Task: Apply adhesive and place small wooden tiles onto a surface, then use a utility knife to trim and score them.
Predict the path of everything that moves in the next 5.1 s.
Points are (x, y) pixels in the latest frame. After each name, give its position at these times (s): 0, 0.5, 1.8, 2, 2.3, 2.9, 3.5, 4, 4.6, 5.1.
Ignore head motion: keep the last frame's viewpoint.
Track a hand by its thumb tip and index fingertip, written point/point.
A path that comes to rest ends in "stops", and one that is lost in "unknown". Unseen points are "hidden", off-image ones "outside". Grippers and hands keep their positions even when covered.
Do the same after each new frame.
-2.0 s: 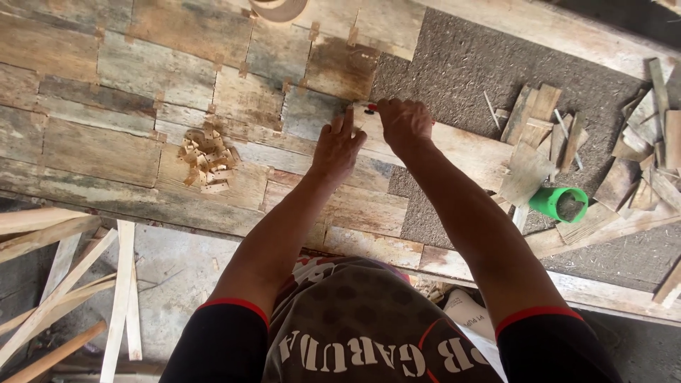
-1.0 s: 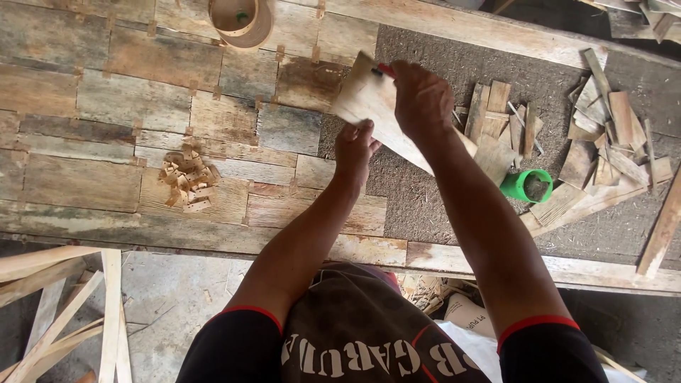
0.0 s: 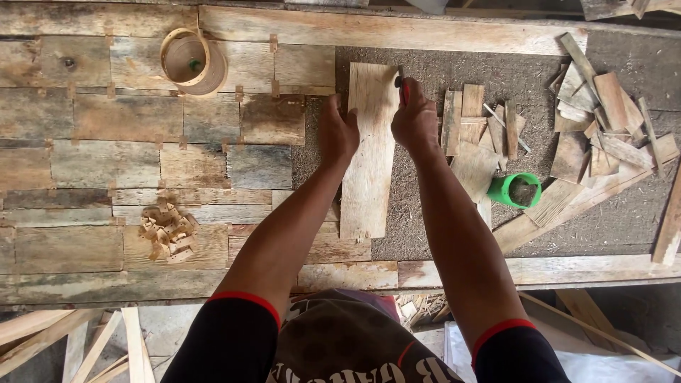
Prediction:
red utility knife: (403, 90) (399, 88) (397, 87) (397, 89) (396, 92) (396, 98) (395, 113) (393, 124) (392, 131) (391, 143)
left hand: (354, 109)/(342, 102) (372, 227)/(378, 181) (370, 231)/(375, 179) (371, 230)/(376, 178) (372, 229)/(376, 178) (372, 229)/(376, 177) (370, 227)/(376, 178) stops
right hand: (410, 102)/(405, 82) (407, 111)/(402, 83) (408, 117)/(404, 83) (408, 118)/(405, 85) (407, 124)/(405, 89) (407, 128)/(403, 95) (405, 140)/(401, 110) (402, 150)/(399, 122) (403, 161)/(399, 128) (402, 175)/(396, 141)

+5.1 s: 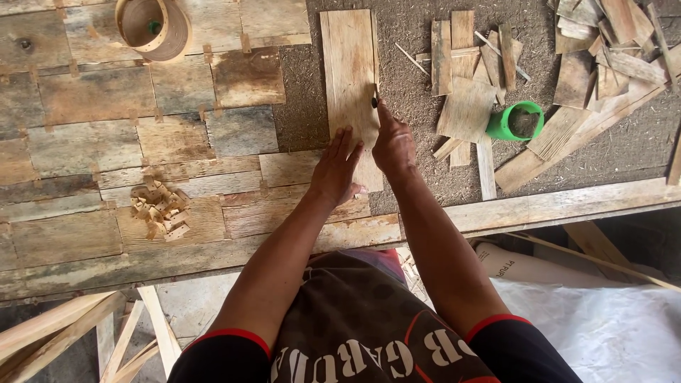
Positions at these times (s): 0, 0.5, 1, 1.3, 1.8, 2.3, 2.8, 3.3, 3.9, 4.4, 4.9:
red utility knife: (377, 102) (376, 111) (377, 121) (378, 126) (379, 134) (380, 145) (381, 160) (381, 167) (381, 178) (384, 191) (387, 205)
left hand: (363, 189)/(361, 138) (362, 188)/(362, 139) (363, 186)/(361, 138) (363, 186)/(360, 138) (366, 186)/(360, 137) (366, 191)/(360, 137) (344, 173)/(361, 133) (329, 158)/(361, 131) (334, 164)/(361, 134) (361, 182)/(360, 132) (360, 186)/(359, 135)
right hand: (392, 135)/(381, 99) (392, 143)/(384, 111) (393, 155)/(385, 118) (390, 156)/(385, 123) (391, 163)/(384, 130) (391, 171)/(384, 140) (396, 186)/(386, 157) (393, 190)/(385, 164) (392, 200)/(386, 174) (397, 218)/(391, 187) (405, 223)/(394, 202)

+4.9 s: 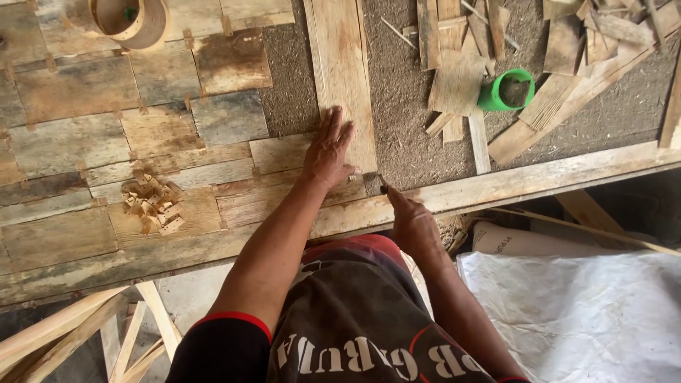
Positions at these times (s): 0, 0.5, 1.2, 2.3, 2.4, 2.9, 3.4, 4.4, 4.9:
red utility knife: (384, 188) (370, 76) (371, 91) (376, 152) (377, 154) (385, 187) (372, 102) (377, 149) (386, 186)
right hand: (402, 205)/(391, 185) (382, 95)/(374, 71) (389, 120)/(375, 86) (392, 173)/(379, 148) (391, 176)/(380, 153) (401, 202)/(391, 184) (384, 116)/(378, 96) (392, 168)/(377, 144) (398, 205)/(389, 184)

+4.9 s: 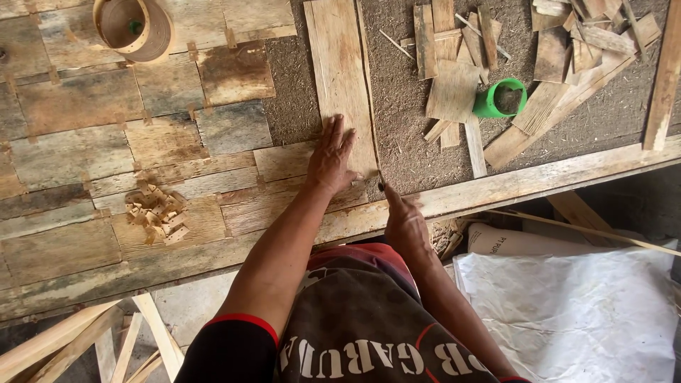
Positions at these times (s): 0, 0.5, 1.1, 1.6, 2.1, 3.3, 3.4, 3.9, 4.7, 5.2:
red utility knife: (382, 186) (402, 144) (429, 141) (520, 257) (504, 255) (530, 206) (506, 190) (451, 111) (433, 119) (441, 103)
wide pale wood veneer plank: (342, 88) (345, 96) (346, 96) (347, 95) (339, 88) (313, 109) (317, 109) (336, 121) (324, 122) (331, 122)
long thin wood sliver: (368, 85) (368, 85) (450, 116) (646, 262) hidden hidden hidden hidden hidden hidden
left hand: (356, 176)/(352, 125) (341, 146)/(349, 122) (318, 132)/(312, 116) (335, 109)/(318, 104) (339, 117)/(337, 114) (327, 125)/(323, 125) (329, 127)/(326, 127) (348, 144)/(348, 143) (329, 145)/(330, 145) (298, 140)/(294, 138)
right hand: (395, 203)/(385, 184) (390, 161)/(386, 159) (412, 161)/(413, 162) (506, 243)/(499, 245) (489, 242)/(486, 241) (501, 210)/(507, 202) (480, 196)/(482, 187) (434, 121)/(428, 128) (420, 127)/(416, 138) (423, 117)/(421, 121)

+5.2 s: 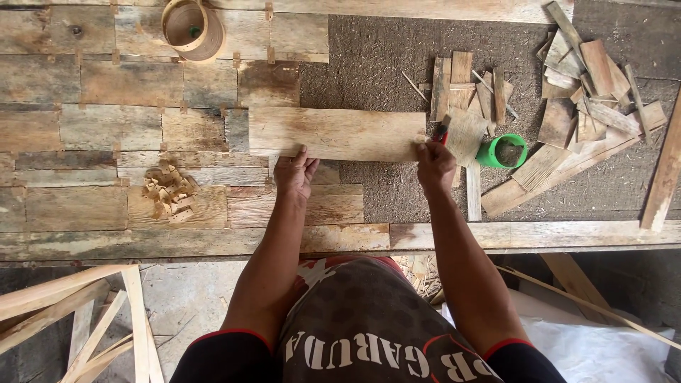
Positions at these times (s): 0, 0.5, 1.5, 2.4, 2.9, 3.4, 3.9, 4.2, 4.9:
red utility knife: (442, 133) (476, 91) (456, 108) (368, 125) (369, 124) (367, 123) (375, 114) (362, 108) (352, 104)
wide pale wood veneer plank: (337, 134) (347, 124) (346, 120) (347, 116) (350, 116) (349, 116) (347, 115) (349, 115) (344, 111)
short narrow weathered wood strip: (439, 88) (439, 88) (418, 96) (344, 112) (345, 112) (344, 111) (343, 112) (345, 112) (341, 106)
left hand: (304, 146)/(301, 144) (314, 144)/(320, 151) (278, 143)/(274, 140) (335, 141)/(344, 104) (330, 142)/(345, 107) (335, 147)/(344, 106) (333, 146)/(344, 108) (336, 141)/(347, 99) (346, 115)/(347, 93)
right hand: (423, 144)/(422, 147) (442, 114)/(458, 104) (428, 125)/(427, 122) (348, 149)/(356, 131) (350, 146)/(357, 130) (348, 146)/(356, 128) (374, 132)/(369, 119) (369, 130)/(364, 103) (363, 127)/(359, 100)

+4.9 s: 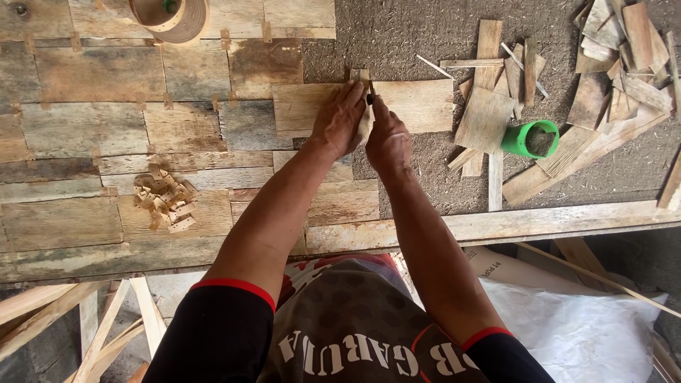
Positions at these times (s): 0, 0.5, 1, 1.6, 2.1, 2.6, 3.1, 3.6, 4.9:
red utility knife: (371, 100) (371, 107) (369, 132) (370, 151) (378, 107) (369, 96) (370, 115) (370, 139) (371, 99)
left hand: (365, 113)/(366, 86) (355, 123)/(366, 89) (361, 115)/(363, 89) (362, 135)/(362, 92) (356, 121)/(364, 94) (358, 128)/(367, 84) (352, 125)/(362, 97) (358, 112)/(366, 94) (362, 121)/(366, 84)
right hand: (384, 126)/(379, 96) (385, 133)/(378, 104) (384, 158)/(374, 129) (382, 178)/(374, 147) (386, 125)/(381, 105) (383, 123)/(377, 91) (384, 134)/(373, 113) (382, 161)/(372, 138) (382, 124)/(380, 97)

